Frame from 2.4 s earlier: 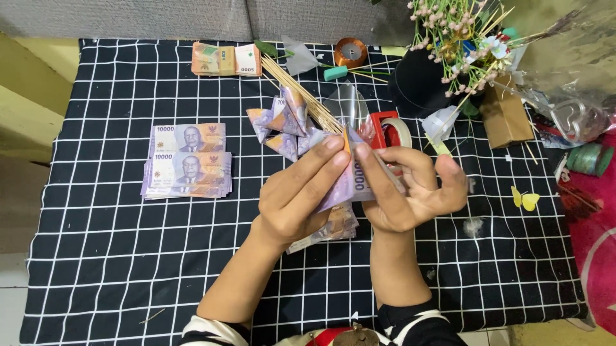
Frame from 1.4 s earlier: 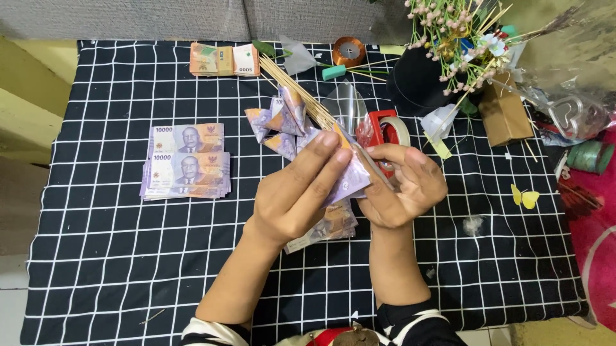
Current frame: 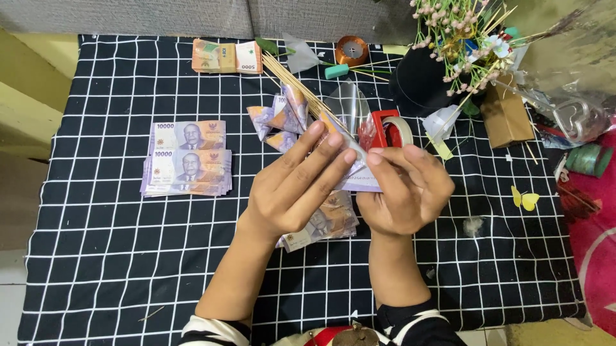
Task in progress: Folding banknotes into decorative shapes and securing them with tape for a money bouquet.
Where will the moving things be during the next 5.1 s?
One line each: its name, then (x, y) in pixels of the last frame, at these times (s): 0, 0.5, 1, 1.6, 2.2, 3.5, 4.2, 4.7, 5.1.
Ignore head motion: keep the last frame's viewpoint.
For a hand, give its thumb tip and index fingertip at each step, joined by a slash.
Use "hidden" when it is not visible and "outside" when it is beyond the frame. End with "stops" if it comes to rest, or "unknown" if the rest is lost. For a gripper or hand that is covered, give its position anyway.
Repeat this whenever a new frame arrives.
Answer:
purple 10000 rupiah banknote in clear sleeve: (348, 161) (347, 155) (348, 153) (349, 152) (337, 164) (336, 158) (343, 162) (328, 165) (324, 166)
left hand: (337, 161)/(358, 154) (321, 162)/(342, 151) (328, 159)/(343, 164) (331, 160)/(341, 165) (330, 176)/(340, 148) (313, 170)/(321, 162) (326, 176)/(336, 170) (307, 164)/(321, 153) (303, 164)/(317, 152)
right hand: (366, 157)/(372, 154) (369, 157)/(369, 156) (367, 149)/(365, 155) (358, 150)/(363, 154) (340, 157)/(348, 149) (350, 173)/(350, 166) (362, 182)/(360, 172) (335, 160)/(336, 152) (334, 161)/(331, 152)

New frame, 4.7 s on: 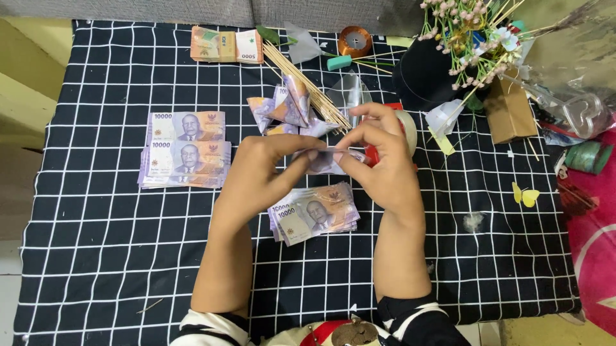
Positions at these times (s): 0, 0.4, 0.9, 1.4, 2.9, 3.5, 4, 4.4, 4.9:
purple 10000 rupiah banknote in clear sleeve: (332, 159) (327, 159) (333, 125) (353, 147) (352, 154) (320, 166) (343, 120) (346, 138) (314, 131)
left hand: (311, 156)/(325, 146) (307, 157)/(321, 144) (302, 125)/(310, 102) (335, 171)/(352, 168) (349, 182)/(366, 173) (301, 170)/(314, 159) (334, 177)/(340, 185) (338, 157)/(349, 172) (310, 145)/(323, 144)
right hand: (338, 153)/(340, 145) (337, 154)/(335, 145) (352, 126)/(358, 112) (375, 161)/(360, 165) (351, 185)/(377, 165) (331, 160)/(332, 154) (360, 134)/(375, 126) (359, 177)/(365, 159) (393, 185)/(431, 132)

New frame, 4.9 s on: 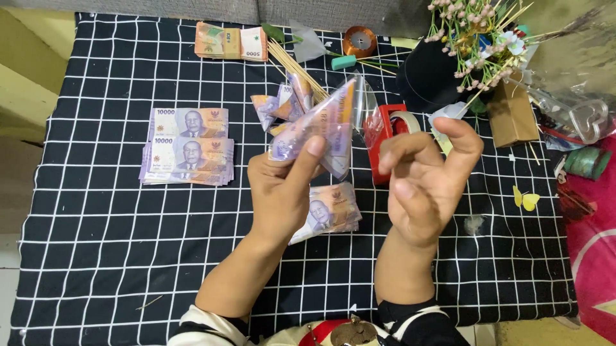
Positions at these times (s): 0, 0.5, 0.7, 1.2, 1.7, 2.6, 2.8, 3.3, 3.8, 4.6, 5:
purple 10000 rupiah banknote in clear sleeve: (322, 128) (338, 141) (341, 145) (338, 141) (327, 128) (323, 118) (326, 128) (358, 133) (351, 137) (255, 88) (271, 95)
left hand: (319, 141)/(331, 141) (338, 159)/(345, 146) (340, 166)/(349, 154) (322, 152)/(341, 145) (312, 140)/(329, 136) (329, 135)/(336, 141) (324, 158)/(334, 152) (331, 155)/(338, 132) (317, 163)/(334, 139) (245, 106)/(245, 109) (259, 110)/(258, 118)
right hand: (400, 183)/(441, 131) (368, 168)/(405, 122) (363, 162)/(402, 121) (357, 172)/(385, 130) (360, 183)/(359, 158) (348, 150)/(336, 140) (358, 136)/(345, 126) (385, 129)/(393, 119) (378, 136)/(380, 118) (418, 121)/(419, 109) (431, 121)/(432, 110)

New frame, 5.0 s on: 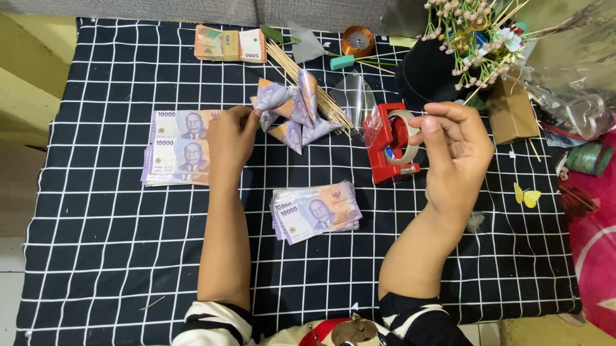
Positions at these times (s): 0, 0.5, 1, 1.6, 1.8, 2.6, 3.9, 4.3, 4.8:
left hand: (259, 111)/(258, 118) (265, 116)/(256, 128) (323, 168)/(315, 157) (334, 191)/(342, 171) (331, 189)/(336, 167) (316, 175)/(320, 155) stops
right hand: (428, 118)/(430, 107) (441, 115)/(441, 107) (464, 122)/(462, 115) (466, 126)/(462, 121) (444, 139)/(448, 132) (404, 159)/(410, 157) (412, 178)/(408, 159) (405, 185)/(402, 163) (409, 184)/(404, 163)

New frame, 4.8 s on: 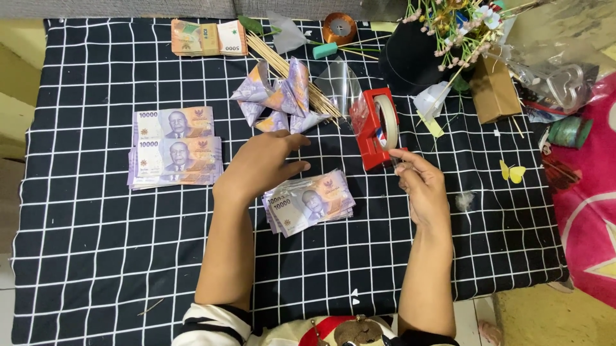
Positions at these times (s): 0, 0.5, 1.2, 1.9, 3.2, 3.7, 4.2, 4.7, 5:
purple 10000 rupiah banknote in clear sleeve: (311, 202) (311, 202) (311, 202) (311, 202) (329, 168) (310, 107) (325, 111) (329, 134) (330, 131)
red tape dispenser: (376, 128) (377, 126) (385, 104) stops
left hand: (304, 166)/(305, 146) (303, 166)/(305, 145) (303, 166)/(305, 145) (303, 163)/(304, 144) (328, 179)/(330, 130) (290, 110)/(267, 90) (309, 133)/(305, 109) (313, 139)/(335, 123) (312, 128)/(337, 117)
right hand: (398, 171)/(393, 151) (398, 172)/(393, 150) (393, 165)/(414, 153) (346, 204)/(363, 190) (345, 141)/(347, 128) (331, 122)/(334, 89) (349, 116)/(356, 103) (340, 129)/(333, 130) (337, 141)/(331, 141)

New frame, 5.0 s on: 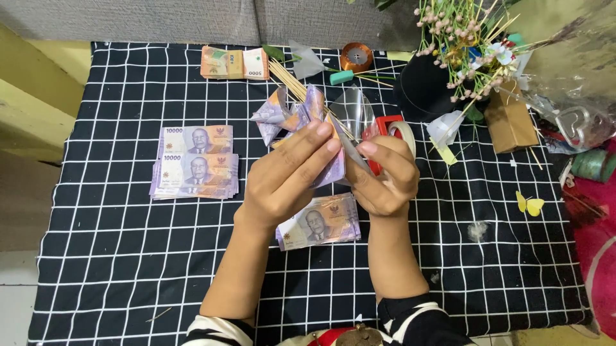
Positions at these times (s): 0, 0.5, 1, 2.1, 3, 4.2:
purple 10000 rupiah banknote in clear sleeve: (337, 157) (339, 162) (337, 172) (354, 145) (307, 135) (324, 148)
left hand: (319, 154)/(343, 144) (325, 149)/(346, 144) (328, 171)/(348, 158) (312, 206)/(325, 205) (308, 153)/(308, 128) (314, 160)/(330, 158)
right hand: (345, 165)/(339, 164) (335, 148)/(342, 146) (335, 170)/(348, 169) (363, 170)/(380, 159) (387, 168)/(417, 121) (347, 174)/(368, 133)

